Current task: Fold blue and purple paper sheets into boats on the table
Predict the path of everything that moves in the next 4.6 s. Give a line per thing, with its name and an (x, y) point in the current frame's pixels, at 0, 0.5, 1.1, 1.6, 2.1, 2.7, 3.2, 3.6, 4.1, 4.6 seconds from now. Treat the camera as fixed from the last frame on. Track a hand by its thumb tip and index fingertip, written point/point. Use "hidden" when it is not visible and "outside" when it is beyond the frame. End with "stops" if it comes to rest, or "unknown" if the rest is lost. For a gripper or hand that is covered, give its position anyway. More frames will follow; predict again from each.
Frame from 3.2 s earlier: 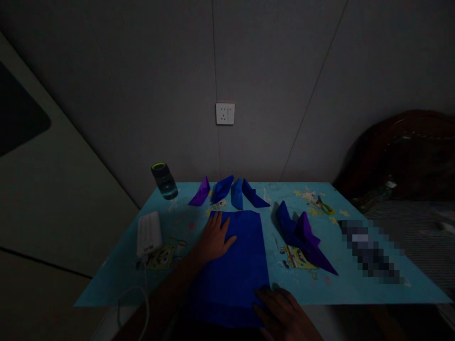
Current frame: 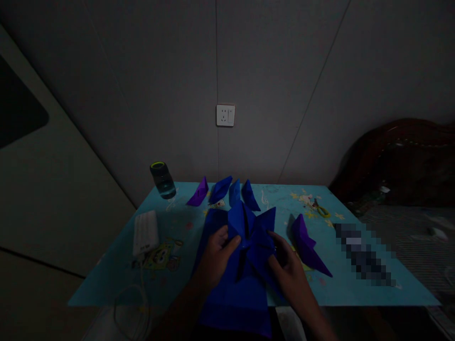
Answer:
blue origami paper (boat/sheet): (252, 242) (261, 266) (246, 267) (234, 267) (244, 262) (228, 256) (266, 262) (237, 273) (233, 265) (228, 265)
left hand: (241, 235)/(241, 228) (243, 247)/(239, 229) (222, 251)/(213, 224) (212, 244)/(200, 221) (202, 240)/(190, 219) (190, 243)/(191, 231) (160, 249)/(189, 248) (217, 221)/(220, 229) (210, 206)/(211, 207) (201, 263)/(198, 241)
right hand: (267, 250)/(267, 232) (266, 268)/(255, 254) (260, 262)/(254, 257) (266, 248)/(257, 247) (282, 232)/(274, 239) (273, 246)/(269, 248) (288, 220)/(296, 234) (265, 224)/(259, 229) (262, 279)/(250, 269) (260, 277)/(265, 253)

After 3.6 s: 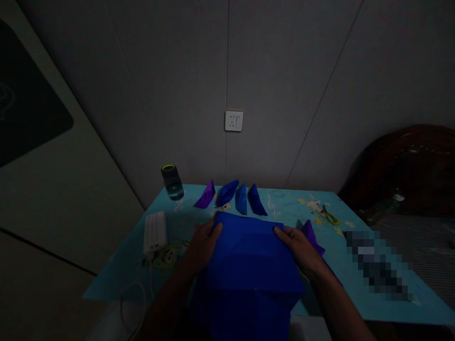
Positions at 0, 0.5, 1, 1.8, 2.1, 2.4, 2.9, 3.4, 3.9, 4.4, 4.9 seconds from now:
blue origami paper (boat/sheet): (249, 273) (246, 263) (240, 261) (238, 262) (234, 250) stops
purple origami paper (boat/sheet): (313, 239) (313, 239) (313, 239) (313, 239) (313, 239) (312, 243) (271, 239) (255, 252) (247, 254) (252, 254) (261, 256)
left hand: (225, 224)/(228, 232) (218, 209)/(218, 209) (209, 264)/(206, 243) (208, 287)/(212, 280) (228, 323)/(236, 278) (228, 326)/(237, 279) (245, 259)/(242, 241) (240, 256)/(241, 235) (242, 265)/(243, 244) (236, 259)/(235, 237) (245, 267)/(245, 246)
right hand: (273, 228)/(266, 234) (270, 283)/(258, 273) (267, 283)/(272, 258) (258, 288)/(258, 271) (269, 285)/(265, 269) (317, 264)/(324, 253) (268, 290)/(261, 279) (258, 278)/(252, 258) (258, 288)/(252, 260) (274, 268)/(271, 250) (270, 270)/(266, 259)

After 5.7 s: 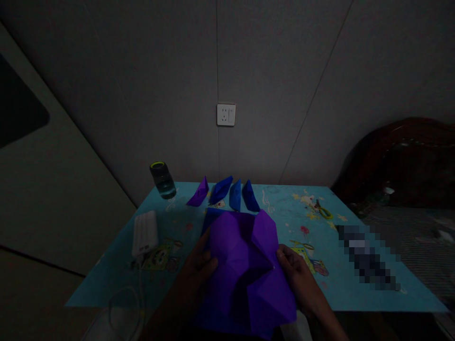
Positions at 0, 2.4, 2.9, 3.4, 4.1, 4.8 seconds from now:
purple origami paper (boat/sheet): (245, 270) (224, 273) (228, 270) (229, 271) (227, 271) (227, 267)
right hand: (275, 247)/(268, 253) (257, 332)/(259, 261) (260, 303)/(253, 283) (256, 324)/(249, 298) (220, 277)/(223, 248) unknown

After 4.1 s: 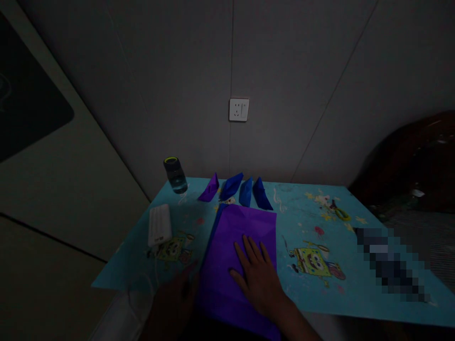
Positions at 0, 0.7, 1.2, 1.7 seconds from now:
left hand: (196, 273)/(199, 260) (227, 215)/(226, 214) (225, 212)/(230, 209) (225, 262)/(227, 244)

